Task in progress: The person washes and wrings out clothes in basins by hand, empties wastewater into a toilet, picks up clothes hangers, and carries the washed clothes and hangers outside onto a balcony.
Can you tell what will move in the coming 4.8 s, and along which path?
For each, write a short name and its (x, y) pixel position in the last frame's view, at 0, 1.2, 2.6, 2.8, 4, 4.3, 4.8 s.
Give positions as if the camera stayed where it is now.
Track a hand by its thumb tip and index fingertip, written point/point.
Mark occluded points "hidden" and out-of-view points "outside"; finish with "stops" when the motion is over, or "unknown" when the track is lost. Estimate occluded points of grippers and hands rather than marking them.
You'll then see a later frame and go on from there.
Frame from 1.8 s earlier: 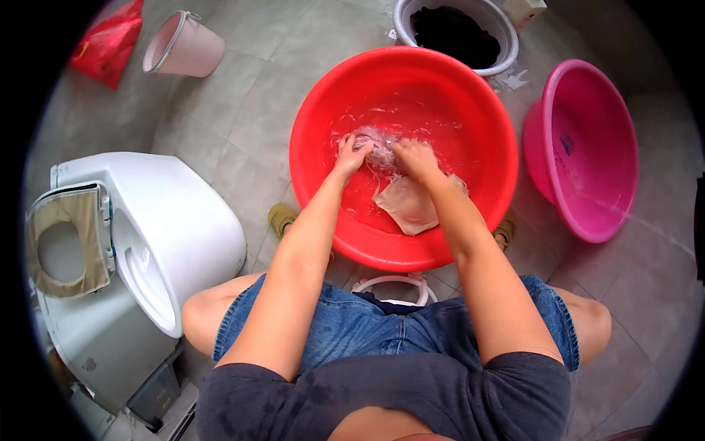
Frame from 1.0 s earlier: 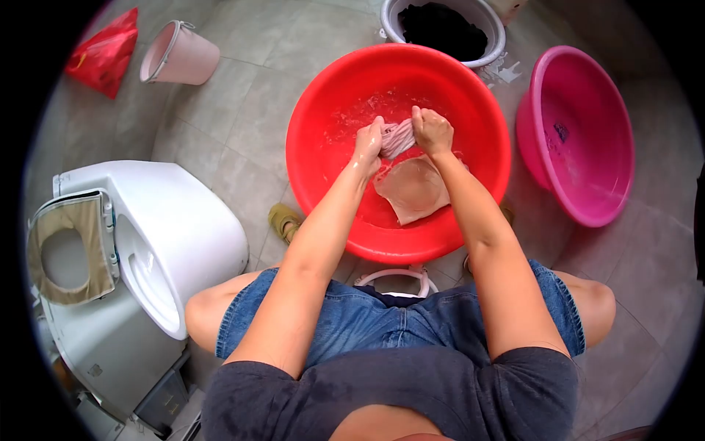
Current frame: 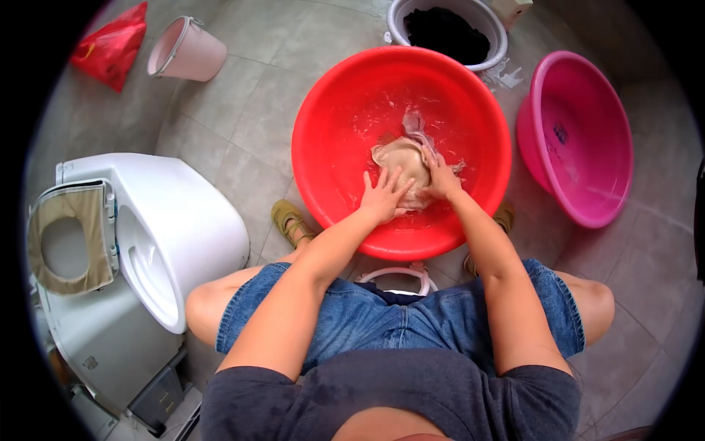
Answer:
beige garment: (403, 165) (345, 269) (389, 404) (463, 381) (637, 326) (603, 432) outside
left hand: (402, 208)/(407, 175) (381, 129)/(382, 115) (365, 163)/(386, 108) (331, 101)/(402, 111) (495, 215)/(492, 223) (522, 209)/(512, 204) (356, 191)/(315, 158)
right hand: (419, 185)/(428, 146) (446, 103)/(413, 94) (408, 165)/(417, 149) (376, 237)/(382, 248) (426, 85)/(457, 110) (479, 39)/(423, 46) (470, 80)/(446, 53)

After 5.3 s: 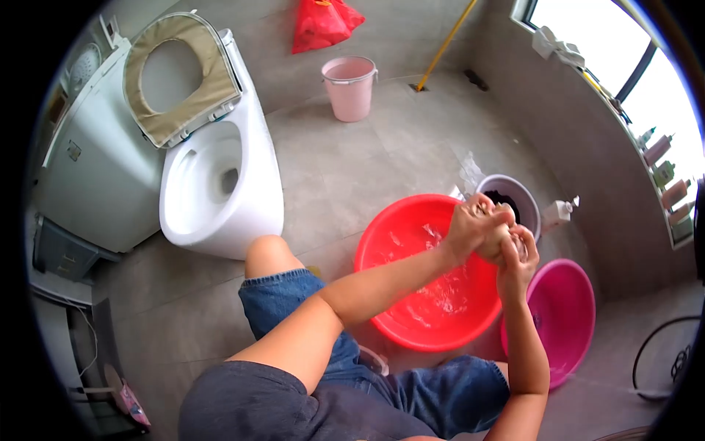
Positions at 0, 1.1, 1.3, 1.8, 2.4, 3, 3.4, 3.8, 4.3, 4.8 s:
beige garment: (496, 229) (526, 205) (536, 184) (594, 97) hidden hidden hidden hidden hidden hidden
left hand: (499, 210)/(493, 212) (550, 259)/(549, 253) (560, 237)/(558, 236) (615, 175)/(635, 170) unknown
right hand: (508, 240)/(510, 232) (488, 174)/(483, 180) (495, 153)/(489, 160) (569, 61)/(543, 77) unknown

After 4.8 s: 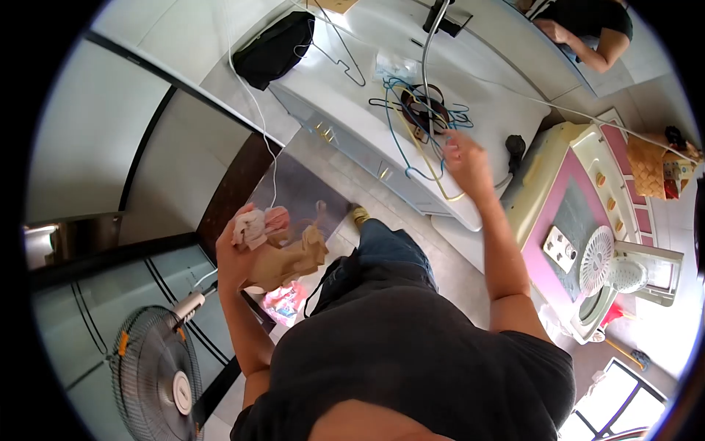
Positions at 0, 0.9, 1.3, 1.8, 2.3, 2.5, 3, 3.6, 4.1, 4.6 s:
beige garment: (284, 262) (235, 155) (227, 165) (221, 175) (214, 179) (196, 183) (146, 192) (112, 200) (98, 140) (95, 109)
pink garments: (260, 226) (233, 119) (221, 132) (211, 141) (192, 149) (168, 166) (113, 188) (90, 214) (92, 141) (96, 99)
bunch of blue and yellow hangers: (424, 127) (418, 127) (418, 126) (426, 140) (431, 119) (394, 95) (180, 117) (132, 135) (133, 107) (121, 70)
left hand: (265, 236)/(253, 206) (230, 132)/(230, 102) (217, 145)/(216, 116) (210, 152)/(203, 127) (194, 158)/(182, 140) (172, 169)/(156, 159) (120, 188)/(109, 192) (95, 211)/(84, 218) (96, 143)/(88, 143) (97, 101)/(93, 98)
right hand: (441, 155)/(442, 139) (442, 145)/(454, 145) (443, 142)/(446, 147) (451, 159)/(459, 160) (467, 167)/(481, 145) (457, 147)/(469, 105) (205, 126)/(202, 116) (139, 135)/(139, 132) (125, 108)/(127, 111) (118, 70)/(119, 73)

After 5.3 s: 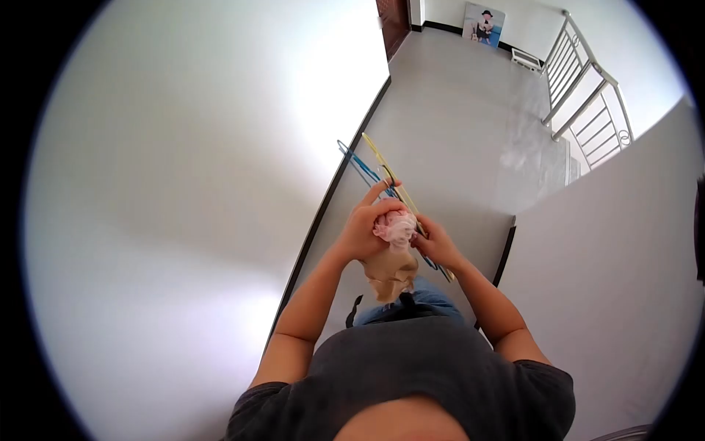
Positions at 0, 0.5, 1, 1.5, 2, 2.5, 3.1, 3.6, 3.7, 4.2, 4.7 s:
beige garment: (390, 270) (412, 56) (471, 8) outside outside outside outside outside outside outside outside
pink garments: (395, 227) (420, 39) outside outside outside outside outside outside outside outside outside
bunch of blue and yellow hangers: (386, 190) (462, 41) (483, 1) outside outside outside outside outside outside outside outside
dark red-brown door: (393, 22) (393, 22) (393, 22) (393, 22) outside outside outside outside outside outside outside
left hand: (400, 226)/(400, 202) (420, 43)/(421, 35) outside/(478, 2) outside outside outside outside outside outside outside outside
right hand: (406, 231)/(403, 223) (455, 58)/(467, 61) (472, 12)/(476, 10) outside outside outside outside outside outside outside outside

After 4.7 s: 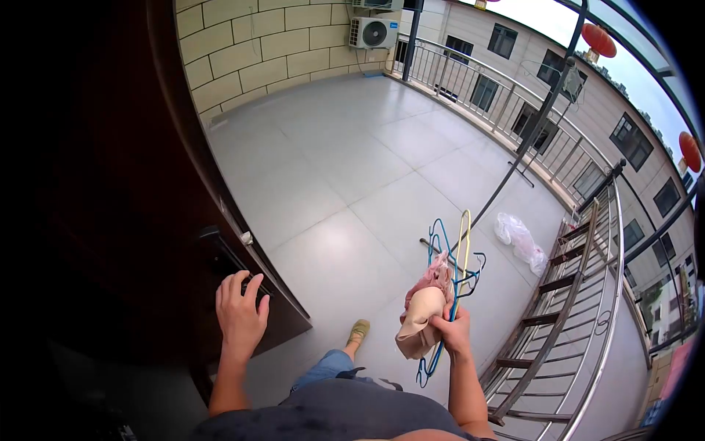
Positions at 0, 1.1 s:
beige garment: (421, 322) (417, 108)
pink garments: (433, 280) (417, 96)
bunch of blue and yellow hangers: (454, 281) (460, 96)
left hand: (271, 299)/(264, 273) (410, 97)/(413, 97)
right hand: (429, 317)/(447, 318) (458, 100)/(460, 102)

